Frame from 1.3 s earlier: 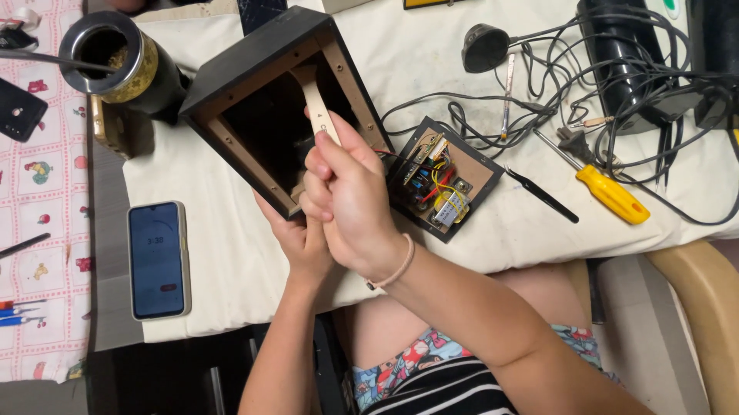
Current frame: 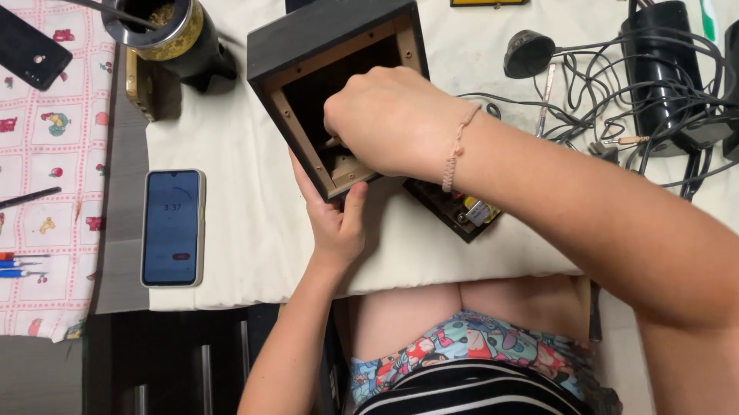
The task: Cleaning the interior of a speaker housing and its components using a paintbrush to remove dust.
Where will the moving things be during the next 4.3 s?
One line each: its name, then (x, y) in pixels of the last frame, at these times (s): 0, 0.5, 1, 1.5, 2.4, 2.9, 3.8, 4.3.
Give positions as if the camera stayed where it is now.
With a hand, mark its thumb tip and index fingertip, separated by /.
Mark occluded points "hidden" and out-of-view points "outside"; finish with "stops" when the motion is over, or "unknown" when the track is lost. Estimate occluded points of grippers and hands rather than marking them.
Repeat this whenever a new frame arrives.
black wooden speaker housing: (337, 86) (346, 90) (350, 96) (349, 94) (354, 100) (353, 96) (333, 101) (336, 103)
wooden-handled paintbrush with orange bristles: (333, 143) (334, 152) (336, 162) (337, 173) (376, 116) (408, 208) outside outside
left hand: (357, 182)/(295, 143) (361, 190)/(290, 151) (369, 197)/(296, 156) (374, 197)/(303, 161) (378, 199)/(310, 166) (379, 199)/(310, 162) (364, 193)/(327, 168) (366, 194)/(328, 166)
right hand: (381, 128)/(371, 150) (359, 121)/(362, 135) (390, 134)/(404, 151) (346, 168)/(385, 187) (419, 139)/(435, 127) (434, 221)/(423, 206) outside outside

